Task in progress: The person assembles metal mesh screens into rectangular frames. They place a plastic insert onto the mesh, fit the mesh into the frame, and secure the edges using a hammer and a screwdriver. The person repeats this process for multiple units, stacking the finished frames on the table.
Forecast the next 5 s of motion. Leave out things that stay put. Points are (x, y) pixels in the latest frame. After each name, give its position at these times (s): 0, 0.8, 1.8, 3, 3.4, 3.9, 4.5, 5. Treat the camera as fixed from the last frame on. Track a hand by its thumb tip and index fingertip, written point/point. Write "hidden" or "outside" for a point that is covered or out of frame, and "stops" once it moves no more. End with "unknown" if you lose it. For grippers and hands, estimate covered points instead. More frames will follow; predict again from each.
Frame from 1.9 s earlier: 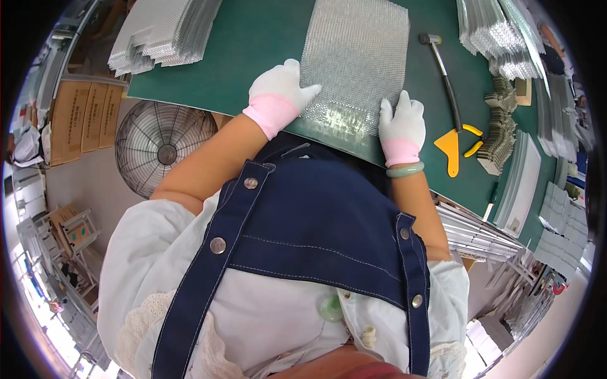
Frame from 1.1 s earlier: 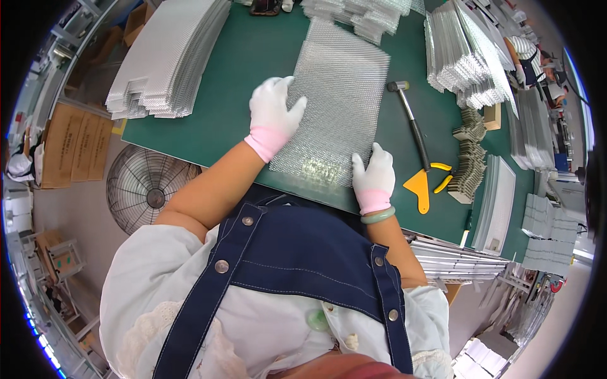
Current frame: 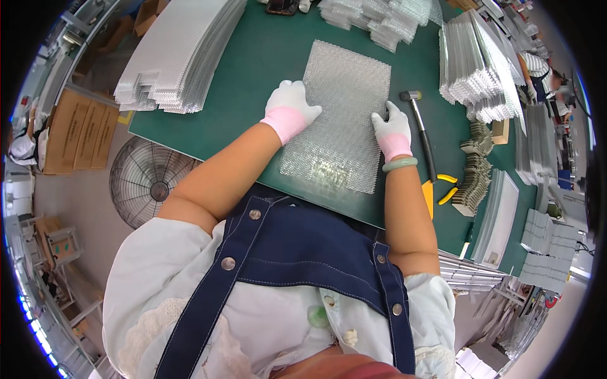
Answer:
silver metal mesh sheet: (340, 114) (341, 123) (342, 124) (340, 158) (334, 163) stops
gray-green plastic insert: hidden hidden hidden (381, 222) (322, 214) stops
left hand: (317, 107)/(298, 89) (308, 151)/(285, 148) (316, 181)/(324, 158) (297, 182)/(301, 194) (301, 188)/(300, 189) (302, 188)/(301, 192) (310, 206)/(309, 207) (307, 204)/(308, 208)
right hand: (374, 115)/(390, 102) (371, 161)/(386, 150) (332, 193)/(347, 166) (392, 226)/(388, 212) (331, 219)/(325, 208) (333, 222)/(327, 208) (343, 210)/(333, 206) (354, 210)/(337, 205)

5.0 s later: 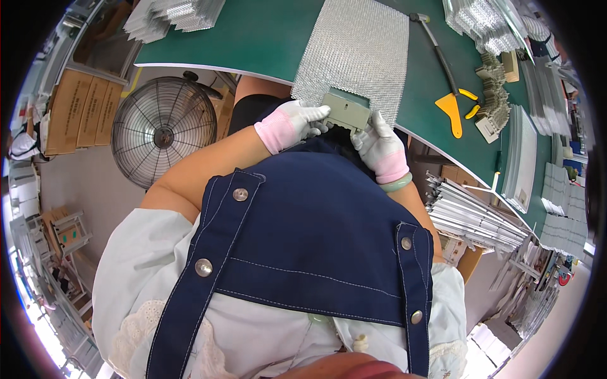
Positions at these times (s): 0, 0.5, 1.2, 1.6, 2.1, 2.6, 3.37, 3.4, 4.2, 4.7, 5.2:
silver metal mesh sheet: (355, 55) (361, 59) (364, 62) (367, 64) (367, 70) (357, 61) (355, 55) stops
gray-green plastic insert: (345, 112) (344, 112) (349, 116) (362, 119) (365, 127) (361, 114) (355, 98) stops
folding aluminum frame: hidden hidden hidden hidden hidden hidden (469, 220) (469, 218) (358, 175) (334, 150) (326, 166)
left hand: (329, 107)/(330, 117) (333, 107)/(329, 113) (355, 88)/(375, 68) (365, 95)/(379, 72) (367, 102)/(381, 81) (336, 126)/(368, 105) (416, 205)/(434, 175) (425, 205)/(436, 178) (339, 64)/(340, 57) (298, 81)/(292, 85) (287, 104)/(288, 110)
right hand: (380, 114)/(362, 110) (379, 116)/(361, 119) (347, 117)/(333, 131) (367, 115)/(346, 123) (368, 124)/(353, 131) (443, 184)/(436, 187) (439, 202)/(406, 192) (434, 197)/(396, 186) (446, 175)/(476, 155) (392, 113)/(400, 98) (386, 138)/(394, 129)

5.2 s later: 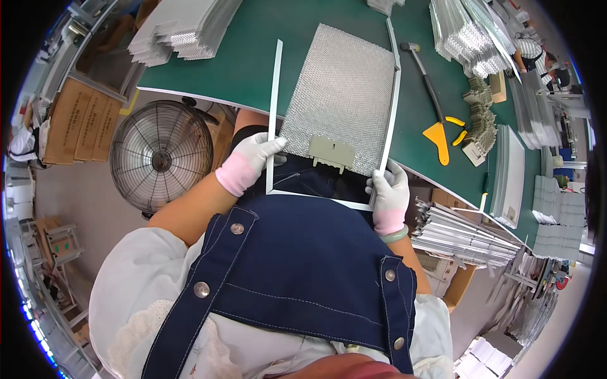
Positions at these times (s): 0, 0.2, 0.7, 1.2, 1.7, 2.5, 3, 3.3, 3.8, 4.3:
silver metal mesh sheet: (342, 97) (342, 97) (336, 96) (332, 102) (332, 101) (335, 102) (330, 106) stops
left hand: (284, 138)/(284, 144) (278, 148)/(278, 151) (282, 140)/(287, 140) (272, 143)/(281, 137) (274, 139)/(284, 132) (282, 137)/(289, 131) (280, 136)/(285, 129) (285, 134)/(291, 129) stops
right hand: (376, 170)/(384, 160) (380, 166)/(382, 160) (374, 166)/(372, 164) (370, 168)/(364, 170) (376, 162)/(370, 161) (372, 160)/(366, 162) (374, 160)/(366, 155) (379, 159)/(369, 152) (372, 164)/(371, 159) (365, 164)/(363, 160)

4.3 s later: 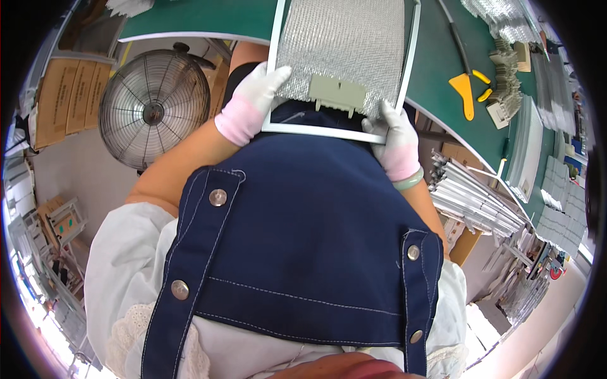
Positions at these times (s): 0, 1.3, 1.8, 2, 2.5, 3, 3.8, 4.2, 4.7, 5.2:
silver metal mesh sheet: (341, 45) (357, 44) stops
gray-green plastic insert: (337, 93) (344, 90) (348, 95) (348, 94) (350, 98) (349, 97) (349, 98) (349, 98) (349, 98) (347, 90)
folding aluminum frame: (324, 131) (334, 125) (335, 134) (336, 133) (336, 135) (337, 134) (336, 136) (335, 136) (334, 135) (334, 124)
left hand: (288, 69)/(299, 63) (297, 61)/(305, 59) (300, 74)/(306, 75) (293, 70)/(301, 77) (301, 86)/(306, 84) (299, 85)/(304, 84) (299, 83)/(303, 85) (298, 85)/(302, 85) (297, 82)/(303, 85) (301, 61)/(301, 61)
right hand: (385, 106)/(382, 102) (404, 106)/(393, 100) (394, 123)/(387, 125) (402, 119)/(389, 124) (400, 115)/(395, 118) (398, 116)/(393, 116) (396, 123)/(390, 126) (390, 118)/(392, 124) (394, 121)/(388, 123) (396, 112)/(388, 111)

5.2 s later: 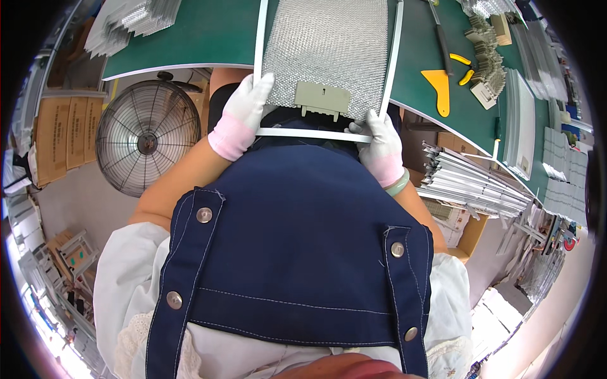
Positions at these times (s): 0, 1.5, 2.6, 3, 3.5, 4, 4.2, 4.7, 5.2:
silver metal mesh sheet: (327, 49) (324, 58) (327, 60) (329, 67) (330, 66) (330, 66) (329, 67) (331, 70) (326, 65)
gray-green plastic insert: (322, 98) (317, 107) (325, 106) (325, 114) (324, 114) (323, 115) (321, 115) (324, 118) (317, 127)
left hand: (271, 78)/(274, 77) (268, 76)/(276, 76) (283, 83)/(291, 79) (275, 122)/(293, 94) (285, 84)/(293, 82) (282, 102)/(292, 91) (286, 85)/(290, 80) (289, 85)/(300, 80) (278, 78)/(276, 75)
right hand: (374, 111)/(367, 111) (378, 105)/(365, 98) (374, 102)/(365, 96) (364, 119)/(352, 113) (364, 119)/(356, 112) (361, 118)/(349, 116) (365, 114)/(353, 110) (374, 107)/(363, 104) (373, 114)/(364, 107)

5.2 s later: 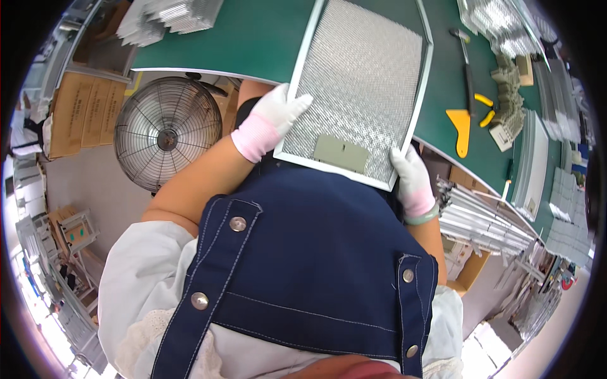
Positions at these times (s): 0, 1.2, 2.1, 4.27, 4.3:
silver metal mesh sheet: (357, 93) (390, 53) (415, 26) (411, 130) (408, 132)
gray-green plastic insert: (340, 153) (344, 155) (350, 160) (465, 231) (461, 232)
folding aluminum frame: (334, 170) (333, 171) (342, 172) (474, 242) (469, 244)
left hand: (310, 100)/(307, 95) outside outside (296, 125)/(317, 125) (294, 147)/(308, 149)
right hand: (396, 147)/(387, 139) (420, 152)/(421, 118) (426, 170)/(444, 127) (494, 179)/(480, 149) (487, 179)/(473, 154)

